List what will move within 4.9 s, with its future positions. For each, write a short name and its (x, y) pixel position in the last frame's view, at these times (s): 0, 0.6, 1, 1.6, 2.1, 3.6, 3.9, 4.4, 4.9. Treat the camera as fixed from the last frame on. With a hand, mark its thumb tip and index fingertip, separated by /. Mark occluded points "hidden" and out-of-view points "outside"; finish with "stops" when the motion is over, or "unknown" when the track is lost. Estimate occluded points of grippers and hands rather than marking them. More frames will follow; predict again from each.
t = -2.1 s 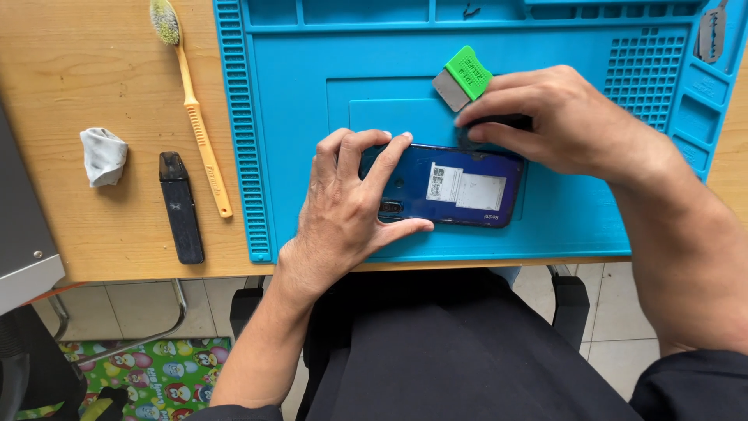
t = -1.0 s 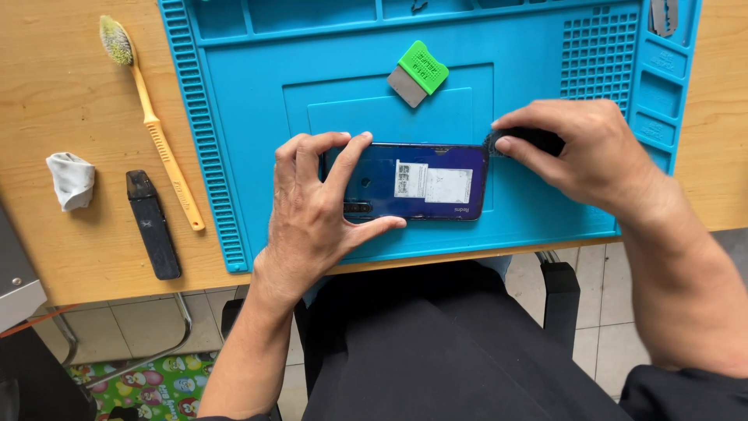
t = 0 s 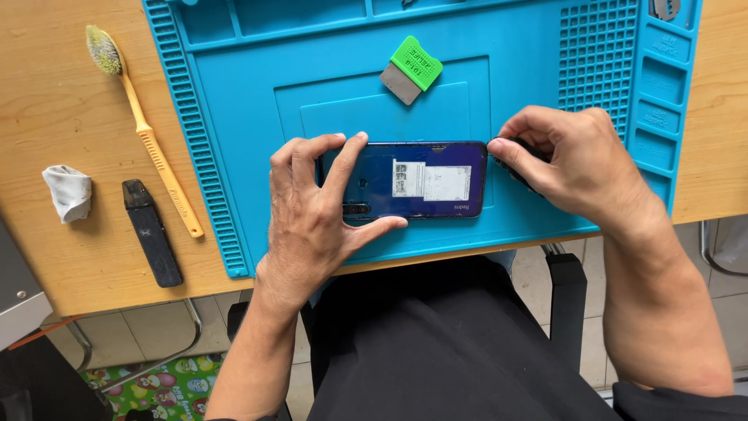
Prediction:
blue Redmi smartphone: (404, 180) (404, 182) (405, 182) (406, 180) (405, 178) (418, 190) (417, 192) (421, 186) (422, 186)
thin black pry card: (522, 161) (521, 168) (521, 173) (520, 187) (513, 207) (524, 154) (507, 147) (502, 136) (501, 150)
left hand: (409, 217)/(360, 133) (408, 218)/(356, 134) (410, 219)/(358, 133) (411, 221)/(358, 135) (410, 219)/(358, 136) (429, 268)/(376, 194) (421, 272)/(393, 220) (453, 270)/(403, 205) (454, 270)/(404, 206)
right hand: (494, 145)/(504, 140) (494, 151)/(497, 159) (496, 157)/(500, 164) (493, 173)/(496, 175) (489, 200)/(492, 198) (489, 149)/(492, 123) (476, 130)/(479, 128) (467, 117)/(470, 136) (466, 126)/(472, 144)

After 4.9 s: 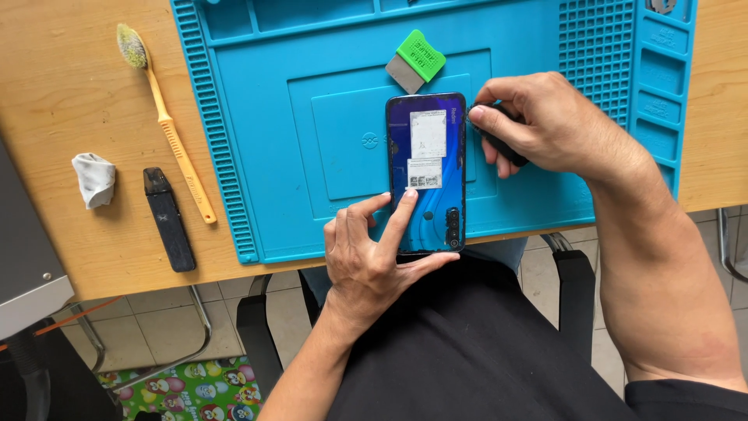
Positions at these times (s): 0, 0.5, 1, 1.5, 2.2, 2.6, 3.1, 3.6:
thin black pry card: (503, 134) (498, 168) (494, 191) (500, 218) (497, 206) (493, 200) (495, 205) (501, 203)
left hand: (458, 256)/(409, 192) (460, 255)/(410, 191) (459, 253)/(409, 191) (460, 252)/(409, 191) (460, 251)/(410, 193) (459, 249)/(410, 192) (458, 253)/(408, 193) (438, 226)/(399, 165)
right hand: (469, 114)/(475, 132) (468, 148)/(473, 164) (465, 171)/(472, 186) (470, 190)/(482, 209) (469, 180)/(474, 202) (466, 172)/(480, 194) (467, 184)/(485, 204) outside

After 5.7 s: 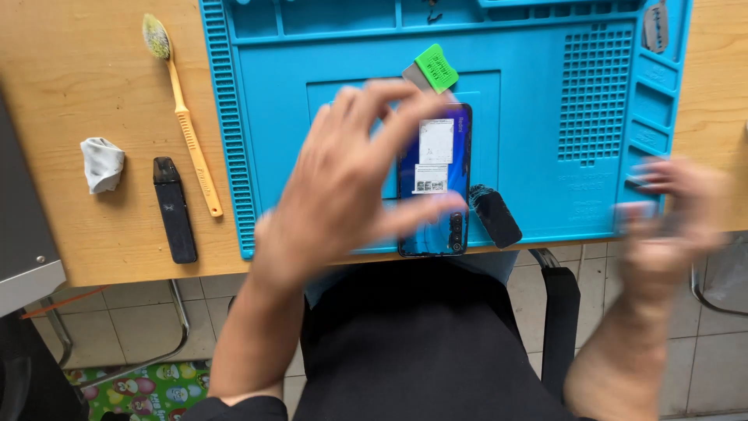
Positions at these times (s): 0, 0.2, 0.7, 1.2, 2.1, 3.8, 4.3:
blue Redmi smartphone: (435, 180) (435, 179) (444, 147) (456, 87) (460, 71) (392, 62) (383, 64)
thin black pry card: (496, 216) (496, 216) (509, 182) (513, 118) (505, 116) (520, 126) (503, 121)
white squeeze bottle with needle tip: hidden outside outside outside outside outside (611, 198)
left hand: (464, 225)/(463, 172) (445, 209)/(435, 85) (457, 149)/(470, 81) (461, 90)/(443, 26) (465, 81)/(443, 23) (371, 11)/outside (372, 17)/outside

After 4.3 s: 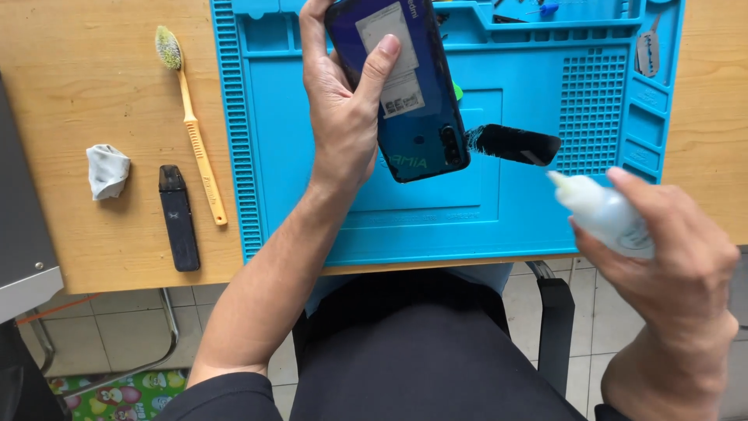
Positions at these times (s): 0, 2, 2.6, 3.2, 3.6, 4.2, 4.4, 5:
blue Redmi smartphone: (399, 87) (430, 96) (455, 105) (453, 104) (412, 101) (337, 152) (334, 161) (337, 165)
thin black pry card: (514, 145) (509, 163) (501, 167) (498, 172) (503, 155) (487, 152) (481, 151) (461, 148)
white squeeze bottle with needle tip: (611, 218) (725, 145) (725, 145) (725, 145) (725, 145) (725, 145) hidden hidden
left hand: (390, 43)/outside (430, 83)/(391, 20) (462, 102)/(437, 50) (461, 95)/(433, 44) (420, 90)/(372, 53) (316, 168)/(287, 107) (348, 186)/(288, 122) (353, 193)/(281, 133)

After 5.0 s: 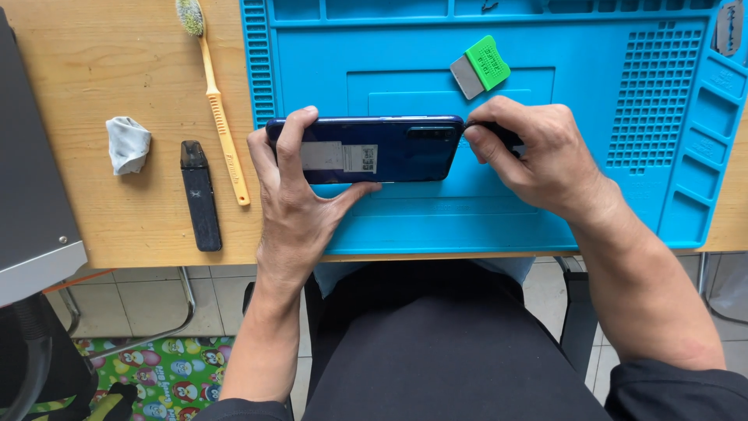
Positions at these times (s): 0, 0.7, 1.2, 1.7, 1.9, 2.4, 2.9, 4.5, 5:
blue Redmi smartphone: (365, 150) (364, 150) (364, 149) (365, 151) (363, 149) (364, 141) (361, 144) (464, 135) (442, 143)
thin black pry card: (500, 134) (493, 144) (491, 154) (485, 165) (484, 163) (479, 150) (474, 158) (614, 110) (570, 44)
left hand: (379, 180)/(307, 114) (379, 180)/(306, 111) (382, 180)/(307, 110) (381, 181)/(308, 108) (381, 180)/(308, 107) (433, 185)/(406, 89) (442, 180)/(398, 96) (519, 144)/(453, 64) (487, 132)/(439, 56)
right hand: (467, 132)/(469, 132) (463, 145)/(463, 141) (460, 152)/(464, 154) (456, 163)/(465, 162) (456, 164)/(460, 159) (450, 155)/(458, 169) (445, 165)/(465, 187) unknown

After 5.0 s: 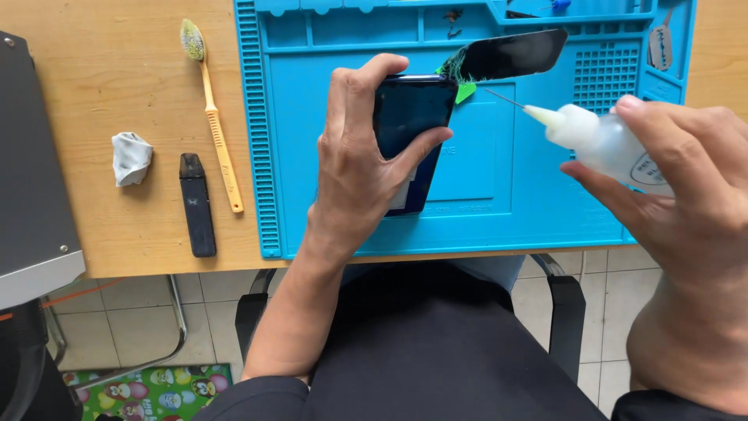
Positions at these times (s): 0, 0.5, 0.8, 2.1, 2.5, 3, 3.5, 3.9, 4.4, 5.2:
blue Redmi smartphone: (411, 143) (413, 144) (413, 146) (413, 172) (414, 159) (414, 157) (415, 156) (413, 153) (407, 144) (416, 149)
thin black pry card: (510, 55) (514, 60) (513, 62) (514, 132) (508, 128) (501, 136) (498, 139) (488, 145) (475, 149) (473, 169)
white squeeze bottle with needle tip: (617, 147) (592, 136) (593, 140) hidden hidden hidden hidden hidden hidden hidden
left hand: (451, 133)/(402, 67) (453, 135)/(405, 73) (452, 135)/(404, 76) (455, 177)/(400, 132) (454, 164)/(404, 115) (452, 159)/(402, 106) (452, 156)/(404, 102) (447, 147)/(401, 92) (393, 103)/(398, 63) (411, 100)/(409, 48)
right hand: (574, 157)/(636, 101) (544, 146)/(589, 90) (544, 148)/(591, 94) (598, 128)/(627, 104) (467, 130)/(480, 135) (466, 131)/(475, 139) (467, 133)/(472, 134) (458, 145)/(456, 146) (448, 144)/(460, 162) (441, 166)/(466, 195)

